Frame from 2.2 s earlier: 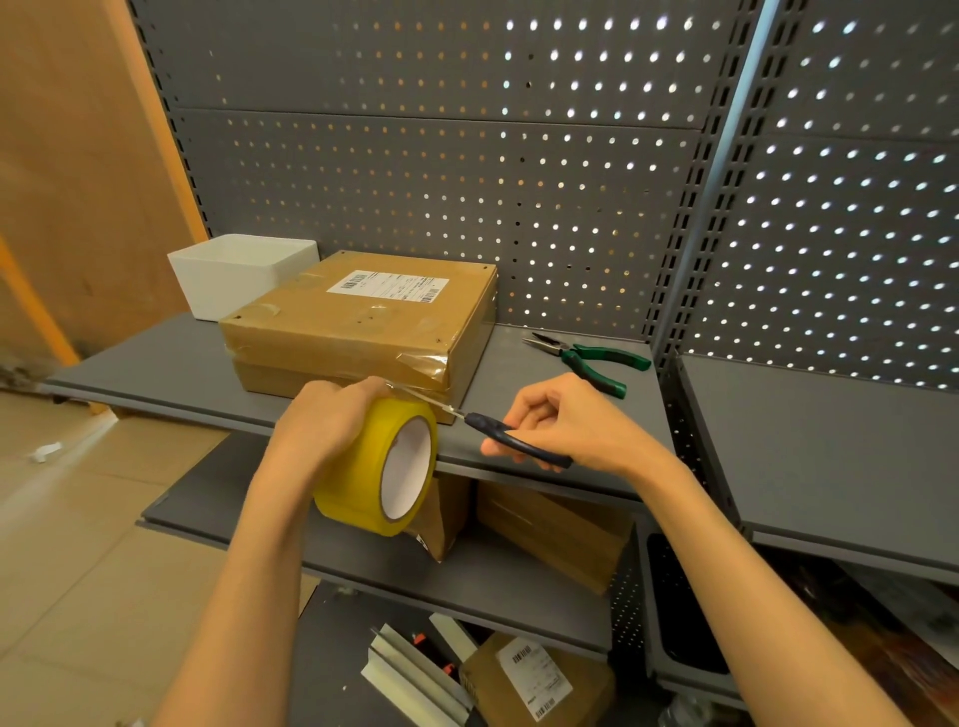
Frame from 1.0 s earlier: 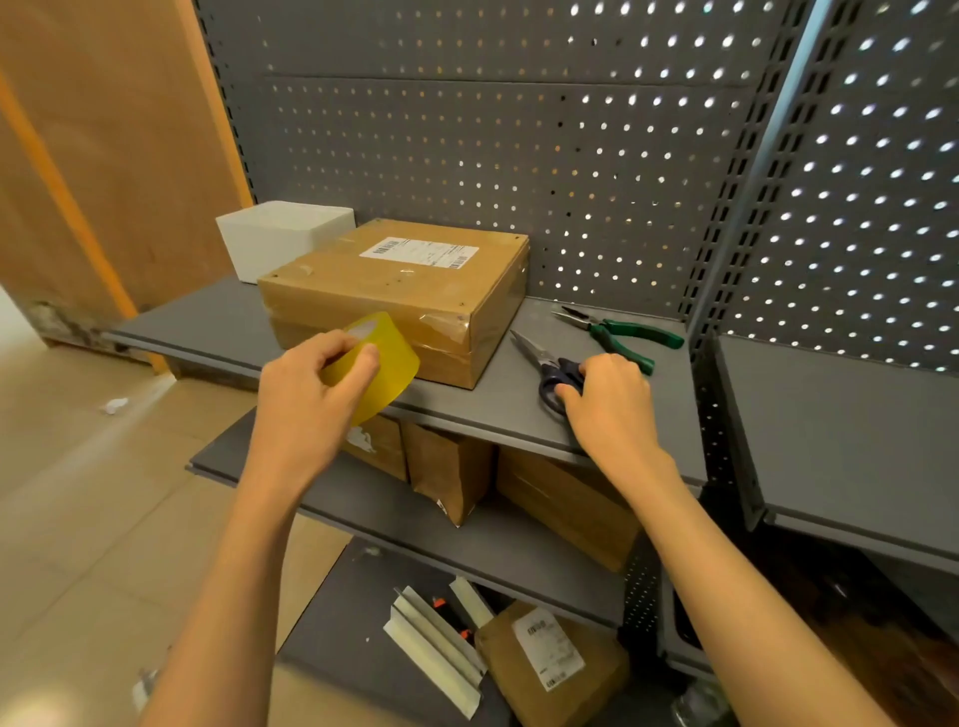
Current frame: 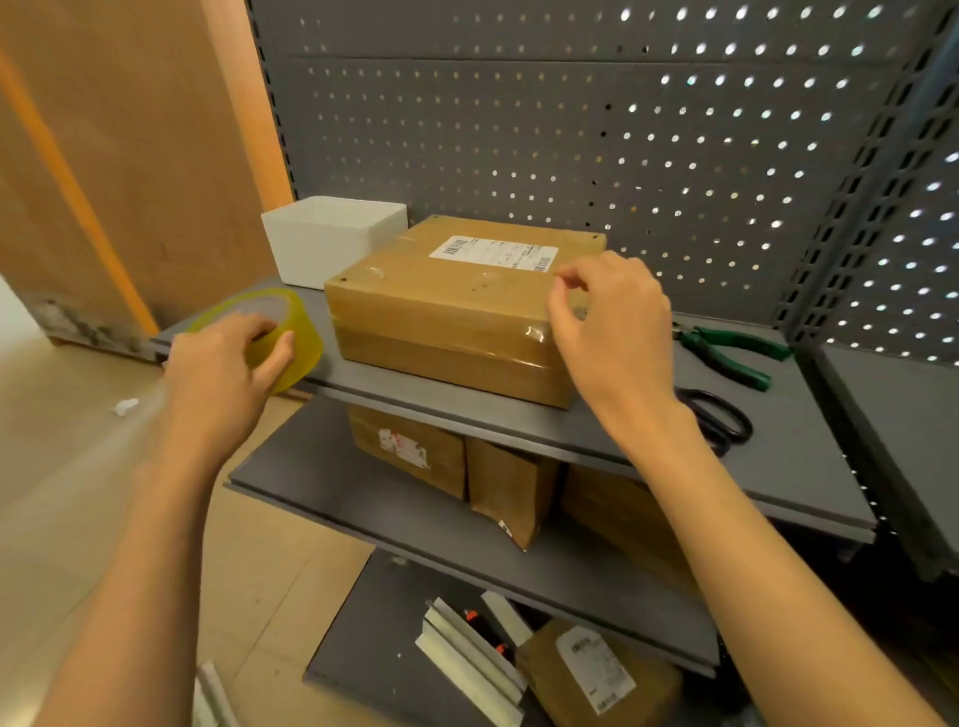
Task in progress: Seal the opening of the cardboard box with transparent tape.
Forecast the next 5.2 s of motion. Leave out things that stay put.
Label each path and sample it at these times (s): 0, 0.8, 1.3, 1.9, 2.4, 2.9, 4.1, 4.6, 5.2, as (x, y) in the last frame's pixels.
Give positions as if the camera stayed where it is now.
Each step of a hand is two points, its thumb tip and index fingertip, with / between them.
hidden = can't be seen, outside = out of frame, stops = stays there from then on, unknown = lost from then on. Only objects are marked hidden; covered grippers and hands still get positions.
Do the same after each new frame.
flat cardboard box with white shipping label: (465, 303) (465, 303) (465, 303) (465, 303) (465, 303) (465, 303) (564, 131) (485, 175) (498, 198)
left hand: (291, 328)/(279, 336) (402, 263)/(426, 235) (538, 316)/(562, 288) (550, 328)/(566, 296) (554, 341)/(566, 288) (528, 308)/(536, 261) (556, 305)/(502, 286) (386, 299)/(411, 288) (343, 249)/(371, 232)
right hand: (566, 272)/(557, 276) (586, 261)/(572, 286) (578, 315)/(569, 291) (558, 343)/(571, 293) (556, 351)/(565, 293) (562, 316)/(608, 270) (568, 311)/(639, 260) (696, 236)/(719, 222) (648, 289)/(637, 281)

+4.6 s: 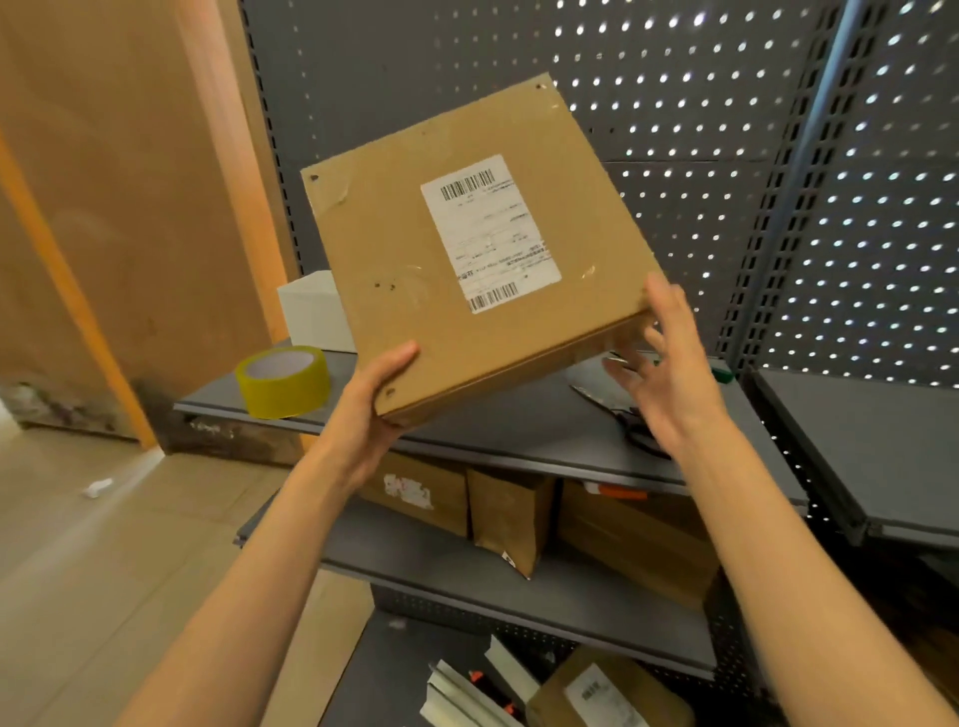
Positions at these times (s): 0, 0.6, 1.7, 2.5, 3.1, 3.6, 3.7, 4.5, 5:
yellowish roll of clear tape: (283, 381) (283, 381) (283, 381) (283, 381) (302, 379) (287, 342) (290, 329) (466, 354) (516, 401)
flat cardboard box with white shipping label: (479, 252) (486, 266) (470, 353) stops
left hand: (412, 346)/(427, 338) (374, 311)/(392, 297) (381, 334)/(384, 346) (385, 320)/(379, 342) (307, 373)/(301, 341) (291, 342)/(288, 334) (295, 324)/(289, 322) (480, 350)/(483, 336) (552, 391)/(547, 373)
right hand: (636, 288)/(655, 277) (609, 328)/(601, 323) (565, 357)/(584, 359) (556, 340)/(577, 351) (507, 343)/(542, 311) (346, 351)/(357, 317) (313, 328)/(324, 288) (465, 320)/(457, 286) (523, 346)/(520, 340)

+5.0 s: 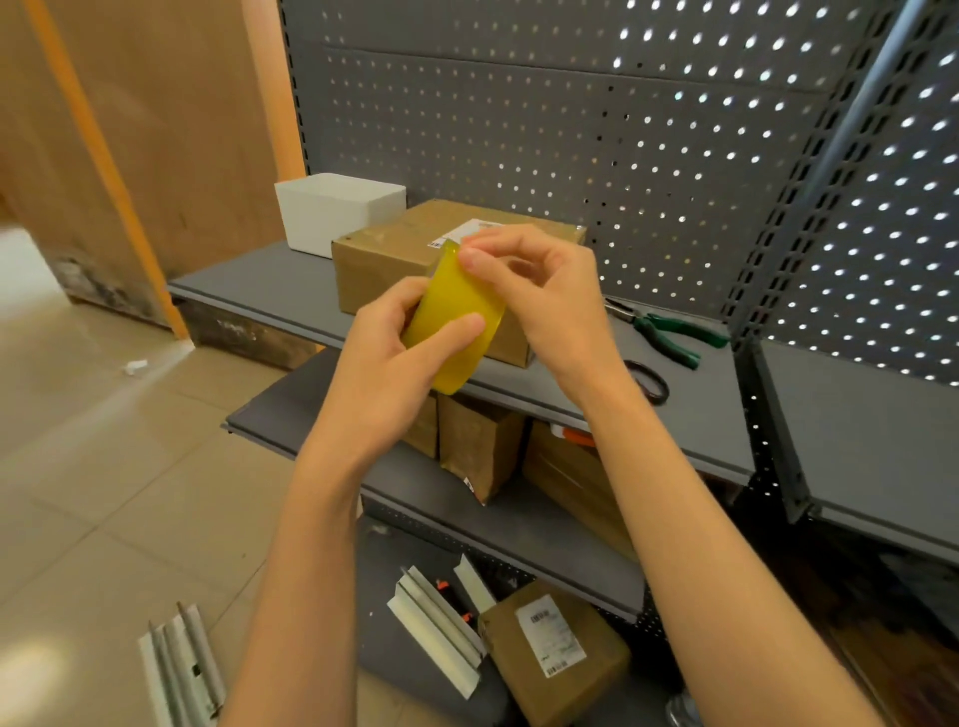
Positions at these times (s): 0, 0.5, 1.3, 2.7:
yellowish roll of clear tape: (454, 316) (437, 339) (411, 325) (449, 332)
left hand: (480, 306)/(479, 288) (464, 299)/(464, 307) (436, 308)/(439, 295) (478, 269)/(474, 301)
right hand: (465, 257)/(460, 249) (460, 268)/(454, 269) (429, 276)/(421, 267) (462, 215)/(463, 223)

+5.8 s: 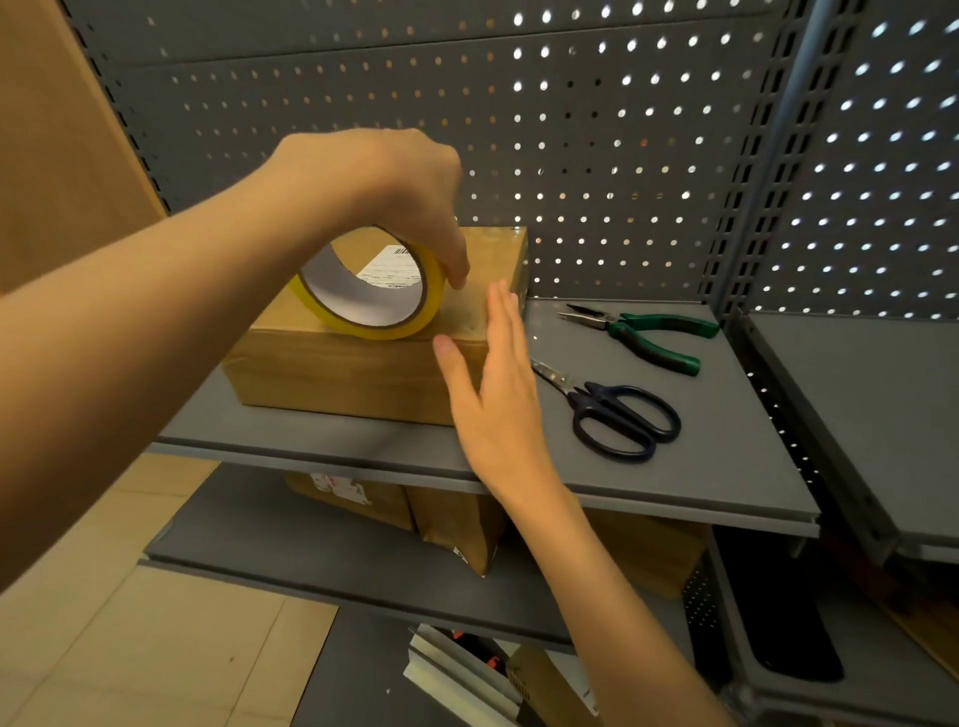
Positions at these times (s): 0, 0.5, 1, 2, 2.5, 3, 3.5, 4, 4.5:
yellowish roll of clear tape: (369, 271) (356, 269) (330, 271) hidden hidden (362, 273) stops
dark-handled scissors: (602, 408) (602, 408) (602, 408) (602, 408) (602, 408) (602, 408) (581, 405) (559, 340) (543, 374)
left hand: (487, 396)/(430, 356) (467, 264)/(429, 241) (442, 275)/(432, 244) unknown
right hand: (441, 332)/(492, 272) (444, 335)/(495, 278) (442, 333)/(487, 282) (442, 335)/(487, 281) (441, 336)/(486, 282) (503, 319)/(557, 266) (586, 408)/(610, 410) (556, 345)/(607, 356) (519, 401)/(605, 345)

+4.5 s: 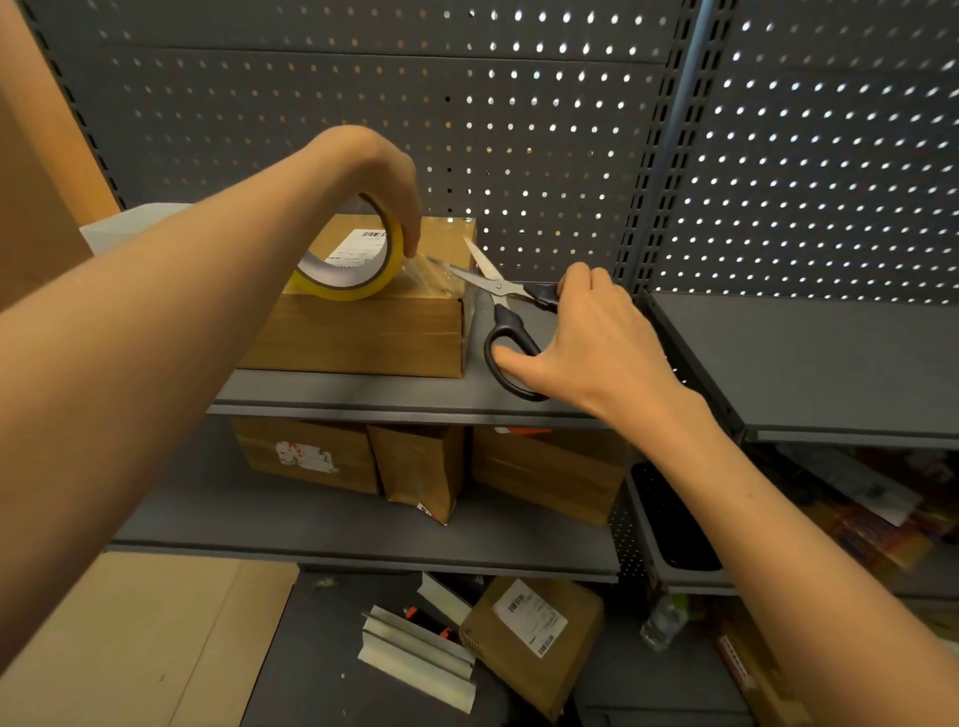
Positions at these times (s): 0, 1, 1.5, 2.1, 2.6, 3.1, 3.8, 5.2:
yellowish roll of clear tape: (343, 244) (347, 245) (351, 244) (329, 244) (318, 252) (293, 233) (240, 204) (105, 336)
dark-handled scissors: (512, 307) (444, 316) (439, 307) (455, 296) (523, 272) (518, 339) (535, 352) (535, 352)
left hand: (418, 254)/(402, 232) (420, 251)/(406, 227) (421, 251)/(410, 233) (408, 231)/(397, 221) (394, 214)/(351, 222) (357, 180)/(311, 168) (267, 166)/(245, 170) (156, 352)/(140, 327)
right hand: (491, 337)/(551, 296) (428, 329)/(492, 287) (447, 312)/(471, 302) (454, 303)/(496, 310) (514, 284)/(535, 296) (525, 344)/(539, 347) (509, 282)/(509, 275) (242, 268)/(259, 269)

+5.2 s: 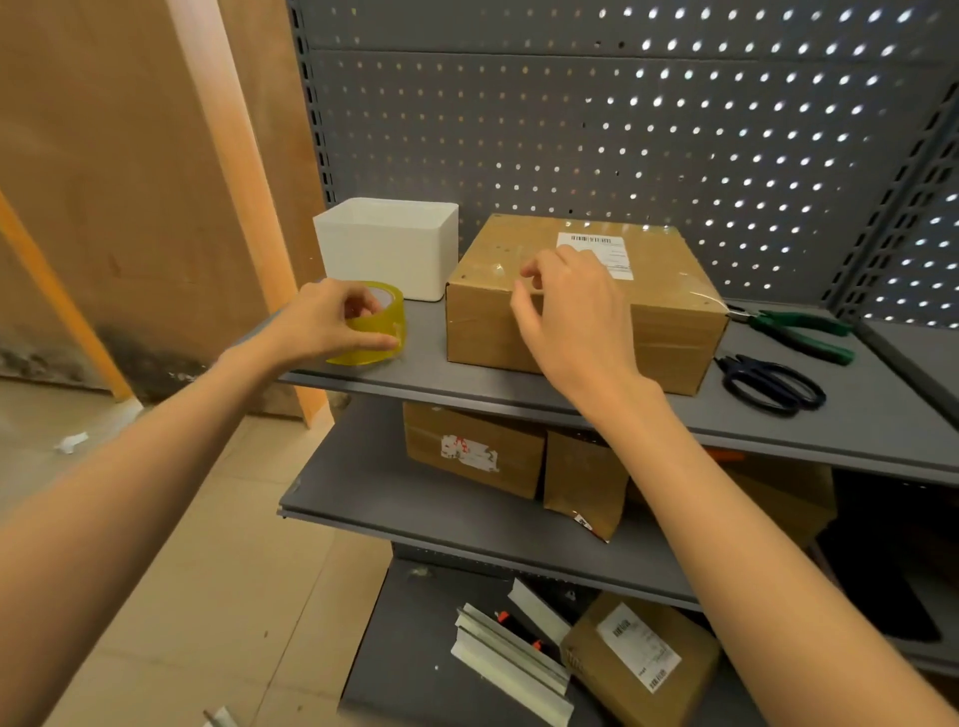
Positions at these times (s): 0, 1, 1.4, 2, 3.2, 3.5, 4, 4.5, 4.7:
left hand: (396, 341)/(379, 316) (690, 325)/(718, 258) (688, 335)/(695, 266) (686, 357)/(691, 279) (693, 359)/(692, 265) (684, 359)/(691, 274) (694, 382)/(693, 272) (673, 325)/(650, 268) (561, 264)/(524, 257)
right hand: (523, 268)/(524, 269) (751, 290)/(735, 260) (701, 312)/(716, 281) (716, 305)/(685, 276) (714, 266)/(727, 252) (695, 283)/(702, 256) (697, 282)/(707, 270) (705, 274)/(716, 278) (691, 276)/(716, 273)

